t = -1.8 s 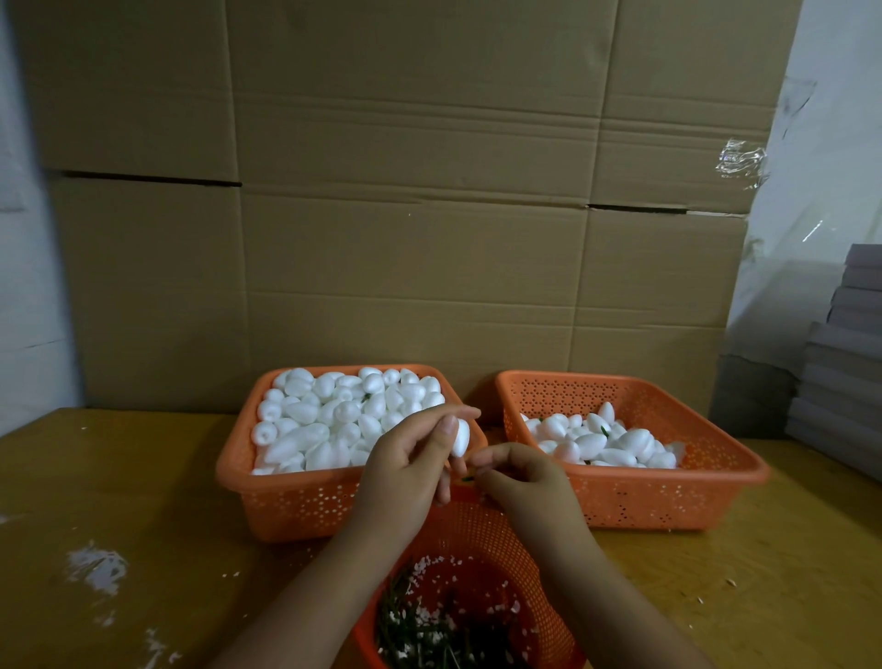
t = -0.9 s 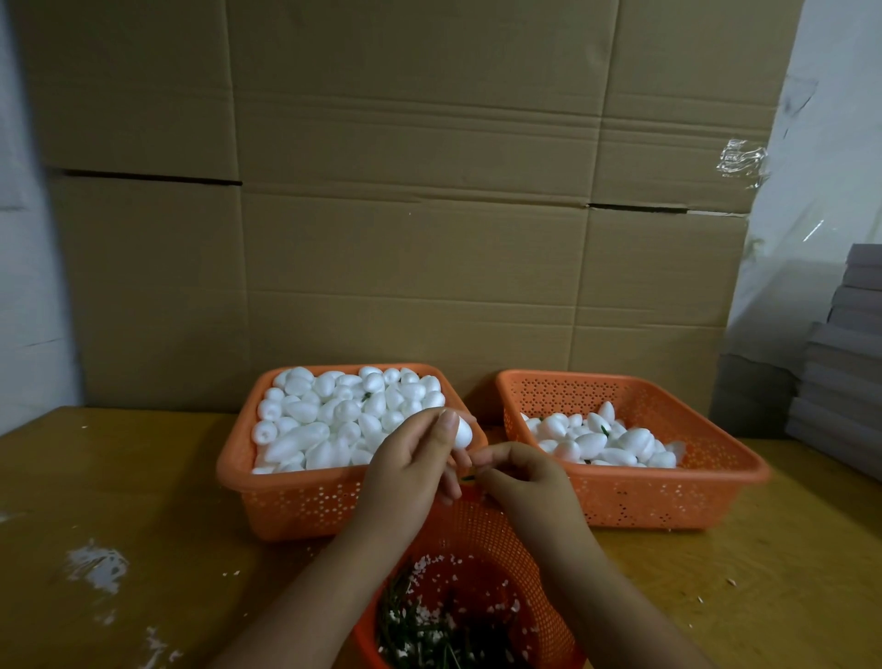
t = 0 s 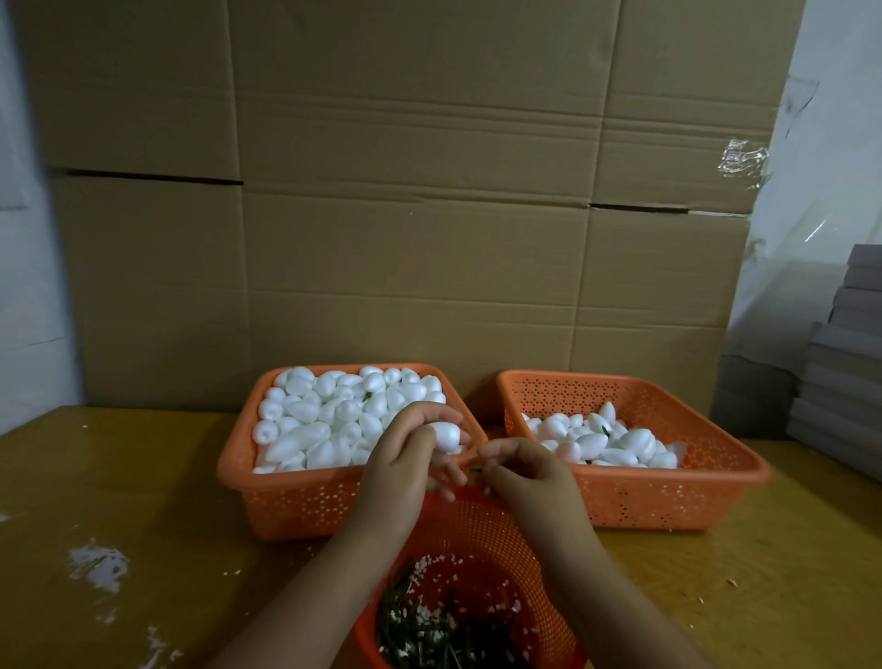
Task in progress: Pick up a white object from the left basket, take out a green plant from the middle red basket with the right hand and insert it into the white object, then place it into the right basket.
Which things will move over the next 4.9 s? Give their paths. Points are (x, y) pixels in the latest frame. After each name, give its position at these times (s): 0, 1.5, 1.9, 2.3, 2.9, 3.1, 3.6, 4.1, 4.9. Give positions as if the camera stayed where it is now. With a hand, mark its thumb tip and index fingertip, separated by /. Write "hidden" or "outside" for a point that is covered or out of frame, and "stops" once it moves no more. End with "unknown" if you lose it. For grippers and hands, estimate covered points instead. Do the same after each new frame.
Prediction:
white foam bud: (444, 436) (432, 442) (437, 438) (450, 444) (460, 454) (458, 456) (448, 450) (487, 441) (469, 437)
small green stem: (475, 472) hidden (487, 427) (476, 434) (471, 439) (469, 440) (464, 445) (472, 440) (484, 431)
left hand: (425, 435)/(461, 428) (459, 425)/(471, 430) (427, 402)/(461, 434) (444, 414)/(482, 419) (458, 418)/(482, 421) (455, 421)/(480, 424) (439, 404)/(474, 424) (488, 453)/(482, 423) (489, 444)/(484, 427)
right hand: (488, 471)/(475, 455) (459, 458)/(451, 433) (486, 437)/(479, 436) (491, 431)/(471, 428) (480, 435)/(466, 437) (472, 442)/(464, 455) (469, 443)/(454, 446) (507, 424)/(503, 458) (489, 432)/(481, 432)

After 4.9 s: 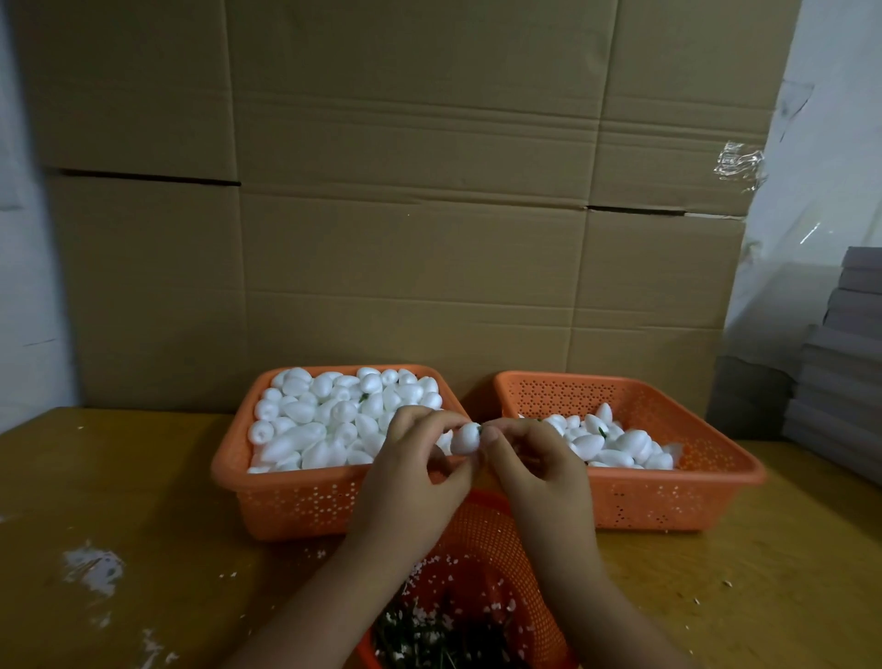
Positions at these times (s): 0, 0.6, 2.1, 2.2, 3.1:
small green stem: (481, 433) (445, 442) hidden hidden hidden
left hand: (486, 446)/(481, 429) (476, 441)/(461, 418) (409, 442)/(387, 474) (410, 443)/(390, 475) (360, 433)/(332, 459)

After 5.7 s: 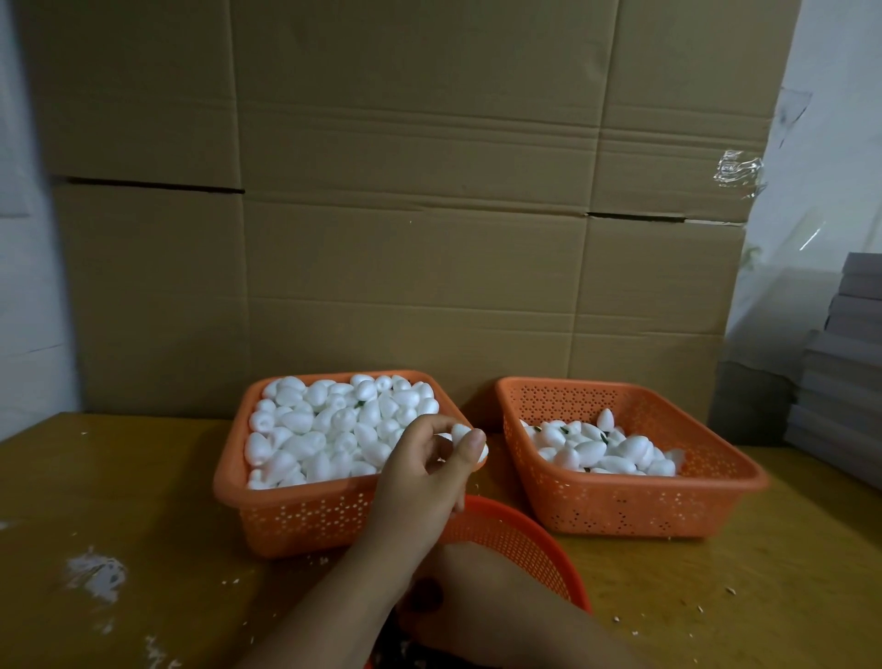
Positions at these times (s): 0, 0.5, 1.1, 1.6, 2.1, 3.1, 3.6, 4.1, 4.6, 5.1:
white foam bud: (470, 443) (477, 449) (463, 435) (432, 419) (446, 436) (453, 431) (453, 426) (447, 421) (447, 414) (457, 413)
left hand: (481, 433)/(478, 436) (466, 430)/(491, 436) (466, 424)/(465, 417) (439, 417)/(443, 401) (477, 421)/(459, 426) (471, 427)/(452, 422) (464, 419)/(451, 413) (444, 411)/(459, 385) (457, 417)/(450, 399) (462, 423)/(451, 407)

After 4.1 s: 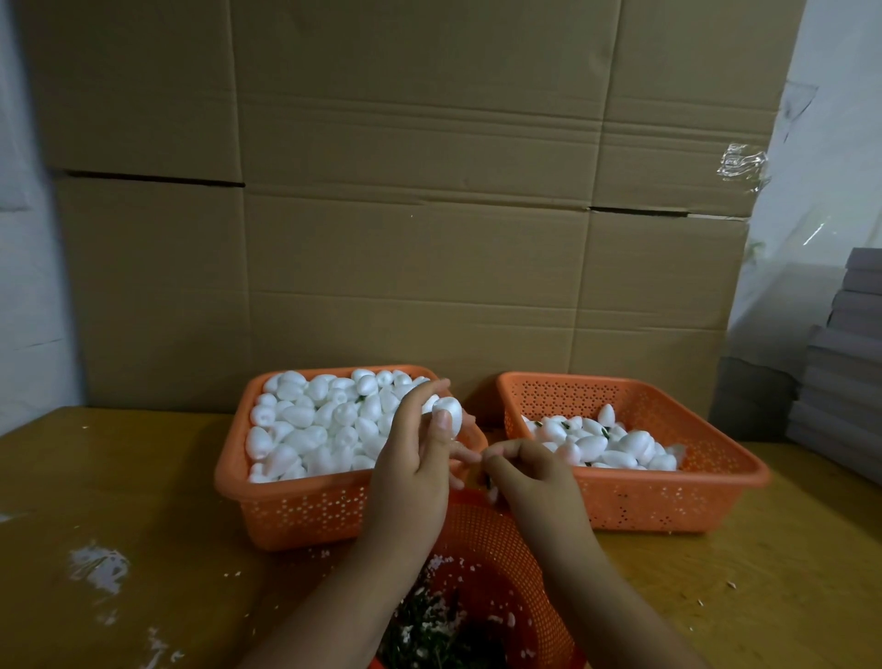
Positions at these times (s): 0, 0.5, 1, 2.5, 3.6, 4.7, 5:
white foam bud: (448, 415) (448, 408) (458, 407) (447, 415) (463, 435) (484, 435) (480, 435)
left hand: (445, 405)/(460, 380) (458, 411)/(452, 394) (463, 418)/(452, 401) (464, 420)/(465, 404) (479, 433)/(485, 427) (482, 436)/(491, 417) (486, 442)/(494, 427)
right hand: (485, 456)/(477, 464) (487, 455)/(476, 465) (486, 456)/(475, 467) (478, 434)/(468, 445) (486, 440)/(495, 432) (514, 419)/(508, 465) (517, 418)/(501, 457)

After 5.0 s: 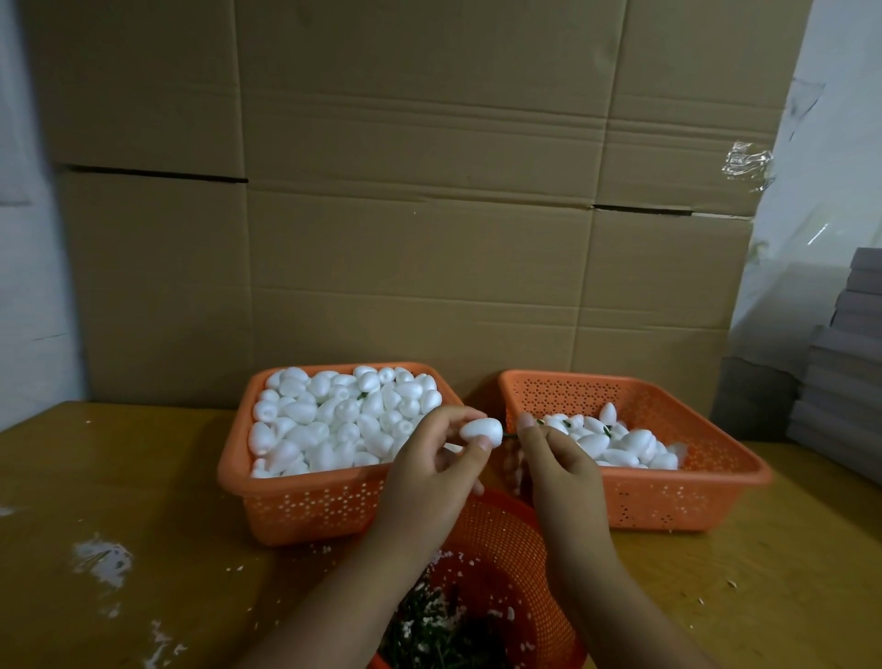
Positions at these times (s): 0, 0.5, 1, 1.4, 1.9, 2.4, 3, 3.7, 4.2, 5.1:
white foam bud: (482, 432) (472, 432) (474, 435) (473, 436) (490, 425) (481, 426) (494, 425) (616, 419) hidden hidden
left hand: (488, 439)/(497, 425) (473, 434)/(484, 420) (475, 436)/(488, 423) (473, 437)/(486, 423) (493, 451)/(486, 403) (494, 437)/(498, 420) (486, 437)/(484, 408) (412, 393)/(424, 389) (372, 429)/(367, 458) (387, 437)/(382, 452)
right hand: (519, 415)/(503, 455) (504, 428)/(494, 441) (503, 432)/(494, 447) (499, 436)/(491, 448) (521, 420)/(510, 462) (516, 424)/(503, 449) (519, 418)/(509, 455) (573, 409)/(557, 405) (388, 595)/(369, 558) (390, 614)/(374, 577)

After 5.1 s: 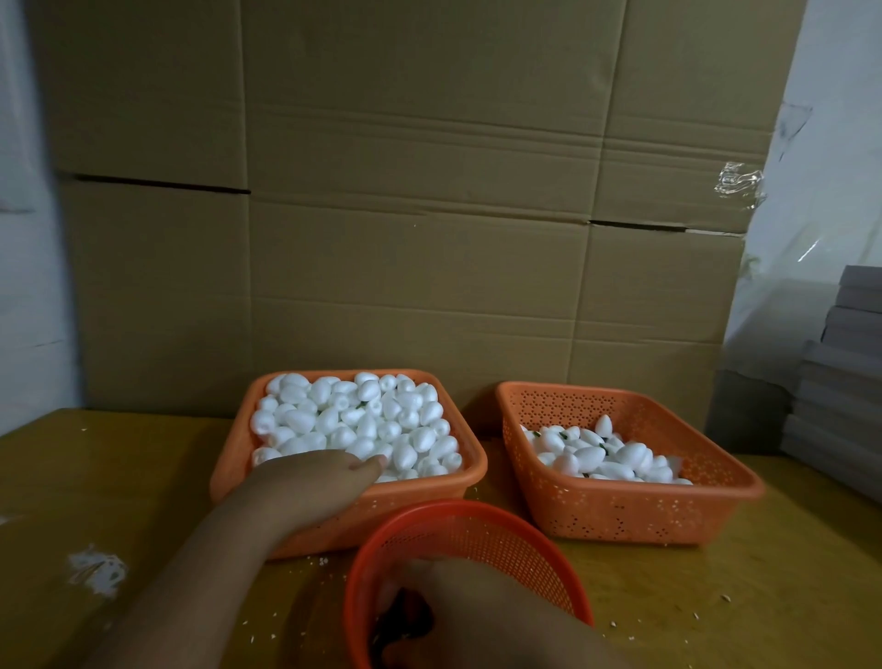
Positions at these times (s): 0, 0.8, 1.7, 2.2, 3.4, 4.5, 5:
white foam bud: hidden (417, 401) (453, 452) (454, 447) (453, 438) (444, 427) (471, 467)
left hand: (385, 448)/(380, 463) (420, 403)/(437, 388) (467, 465)/(477, 441) (483, 451)/(486, 427) (459, 447)/(446, 431) (457, 444)/(459, 407) (494, 482)/(487, 469)
right hand: (387, 628)/(371, 590) (416, 562)/(393, 568) (439, 534)/(418, 521) (436, 542)/(409, 530) (429, 549)/(410, 547) (486, 456)/(479, 447) (507, 443)/(501, 436)

